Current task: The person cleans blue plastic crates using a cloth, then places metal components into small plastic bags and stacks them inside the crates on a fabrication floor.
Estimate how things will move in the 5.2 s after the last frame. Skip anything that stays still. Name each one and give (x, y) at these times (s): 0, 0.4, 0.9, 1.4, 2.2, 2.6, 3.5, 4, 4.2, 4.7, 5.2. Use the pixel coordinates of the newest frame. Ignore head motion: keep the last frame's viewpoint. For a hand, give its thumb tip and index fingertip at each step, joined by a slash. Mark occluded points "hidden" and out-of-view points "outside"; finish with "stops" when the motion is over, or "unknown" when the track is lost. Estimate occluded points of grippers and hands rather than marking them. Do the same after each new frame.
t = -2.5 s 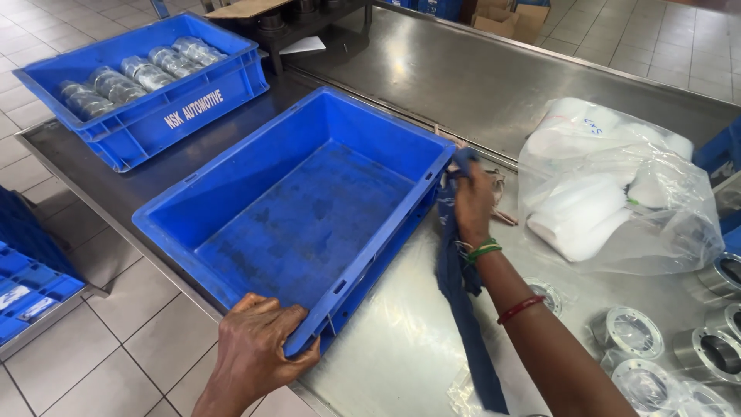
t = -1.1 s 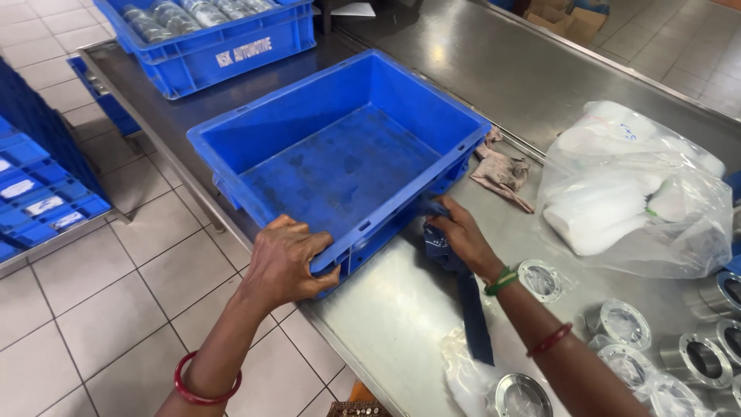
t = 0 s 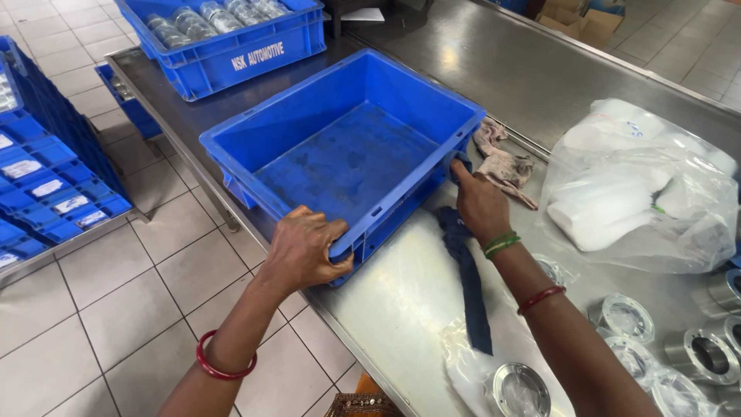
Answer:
empty blue plastic crate: (345, 160) (346, 159) (349, 157) (350, 149) (350, 144) (351, 147) (351, 149) (352, 150) (353, 152) (352, 151) (349, 159)
dark blue patterned cloth: (461, 249) (453, 239) (445, 248) (440, 266) (439, 281) (436, 275) (451, 283) (451, 280) (449, 274) (442, 282) (445, 274)
left hand: (349, 255)/(340, 240) (357, 255)/(343, 243) (329, 258)/(338, 213) (353, 250)/(349, 221) (390, 236)/(370, 208) (393, 228)/(386, 210) (346, 218)/(319, 220) (344, 219)/(312, 225) (343, 222)/(313, 224) (342, 223)/(311, 228) (370, 221)/(344, 218)
right hand: (461, 186)/(454, 162) (444, 195)/(449, 171) (425, 216)/(424, 201) (422, 242)/(420, 226) (433, 265)/(427, 247) (449, 258)/(447, 240) (458, 253)/(452, 243) (454, 246)/(449, 236) (451, 231)/(447, 216) (440, 250)/(436, 229) (457, 247)/(451, 231)

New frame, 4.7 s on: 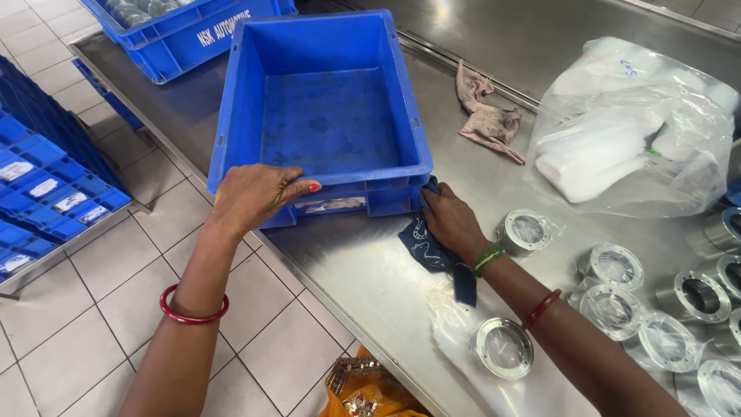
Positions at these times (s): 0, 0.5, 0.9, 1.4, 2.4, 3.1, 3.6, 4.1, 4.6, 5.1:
empty blue plastic crate: (321, 112) (318, 120) (318, 127) (312, 127) (307, 124) (302, 116) (312, 114) (310, 117) (304, 116) (301, 120)
dark blue patterned cloth: (431, 241) (432, 232) (440, 237) (452, 219) (459, 201) (442, 219) (419, 223) (432, 231) (433, 256) (428, 247)
left hand: (317, 188)/(289, 196) (345, 183)/(322, 183) (352, 230)/(336, 205) (352, 224)/(333, 204) (355, 223)/(334, 208) (375, 203)/(342, 208) (343, 239)/(336, 206) (364, 229)/(353, 201) (373, 223)/(369, 193) (380, 217)/(377, 186)
right hand: (427, 209)/(422, 189) (443, 204)/(436, 189) (435, 192)/(435, 181) (458, 165)/(448, 157) (478, 141)/(475, 123) (399, 206)/(412, 166) (403, 206)/(398, 199) (418, 212)/(410, 212) (420, 234)/(411, 231) (426, 226)/(417, 219)

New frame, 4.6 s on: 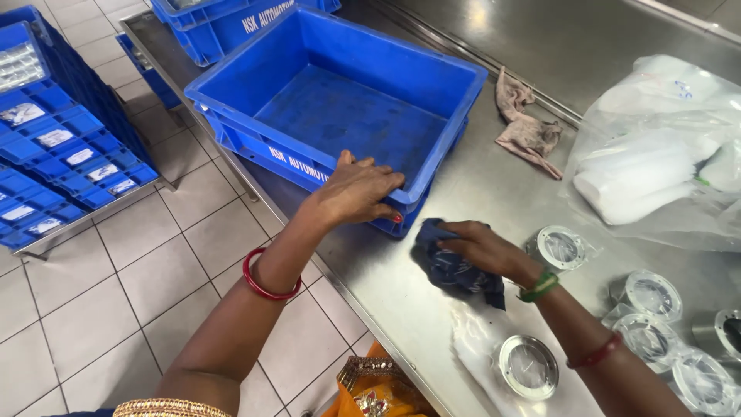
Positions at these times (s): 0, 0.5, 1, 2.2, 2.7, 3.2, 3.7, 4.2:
empty blue plastic crate: (340, 114) (337, 118) (333, 122) (337, 113) (357, 114) (366, 119) (360, 121) (356, 127)
dark blue patterned cloth: (454, 264) (451, 254) (444, 260) (436, 253) (454, 257) (471, 243) (476, 224) (456, 240)
left hand: (398, 225)/(396, 195) (405, 220)/(404, 189) (350, 191)/(340, 170) (392, 183)/(367, 156) (427, 179)/(401, 152) (354, 180)/(313, 184) (361, 183)/(320, 192) (367, 206)/(355, 191)
right hand: (443, 241)/(433, 237) (451, 233)/(441, 226) (435, 223)/(435, 213) (456, 222)/(448, 202) (470, 231)/(468, 216) (486, 203)/(481, 198) (491, 168)/(495, 155) (450, 175)/(477, 144)

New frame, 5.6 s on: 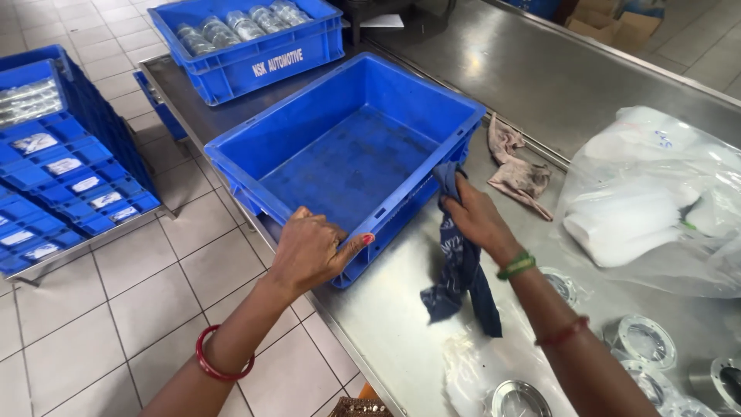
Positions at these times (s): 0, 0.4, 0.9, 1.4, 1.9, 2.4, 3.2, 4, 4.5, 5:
dark blue patterned cloth: (459, 257) (429, 259) (420, 271) (445, 294) (445, 299) (438, 293) (375, 227) (387, 233) (370, 273) (379, 281)
left hand: (369, 235)/(327, 259) (366, 233)/(330, 256) (377, 233)/(345, 250) (377, 244)/(383, 232) (361, 247)/(361, 246) (323, 259)/(329, 247) (317, 255)/(322, 242) (212, 315)/(195, 315) (307, 252)/(299, 223) (337, 250)/(339, 252)
right hand: (443, 204)/(444, 191) (416, 217)/(433, 176) (396, 247)/(407, 213) (441, 267)/(433, 260) (442, 281)/(436, 274) (426, 260)/(423, 252) (362, 194)/(358, 179) (373, 196)/(372, 183) (364, 264)/(355, 248) (378, 284)/(378, 257)

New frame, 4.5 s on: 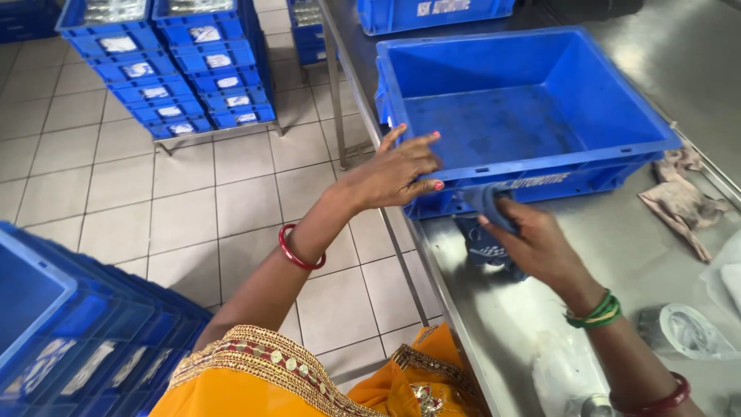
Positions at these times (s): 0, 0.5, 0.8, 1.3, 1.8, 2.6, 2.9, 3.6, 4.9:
empty blue plastic crate: (515, 118) (506, 115) (510, 114) (510, 116) (505, 115) (504, 113) (507, 118) (522, 127) (496, 130)
dark blue patterned cloth: (489, 234) (491, 246) (501, 265) (480, 285) (519, 281) (523, 277) (546, 290) (535, 297) (516, 278)
left hand: (439, 191)/(437, 162) (479, 197)/(468, 202) (477, 214)/(479, 193) (465, 214)/(463, 209) (493, 217)/(508, 200) (478, 173)/(489, 172) (499, 186)/(505, 185) (485, 186)/(446, 181) (528, 229)/(480, 224)
right hand: (487, 223)/(481, 206) (491, 248)/(497, 223) (505, 253)/(498, 228) (482, 269)/(481, 253) (537, 261)/(532, 259) (577, 261)/(569, 237) (600, 279)/(597, 262) (573, 272)/(569, 255) (527, 247)/(565, 223)

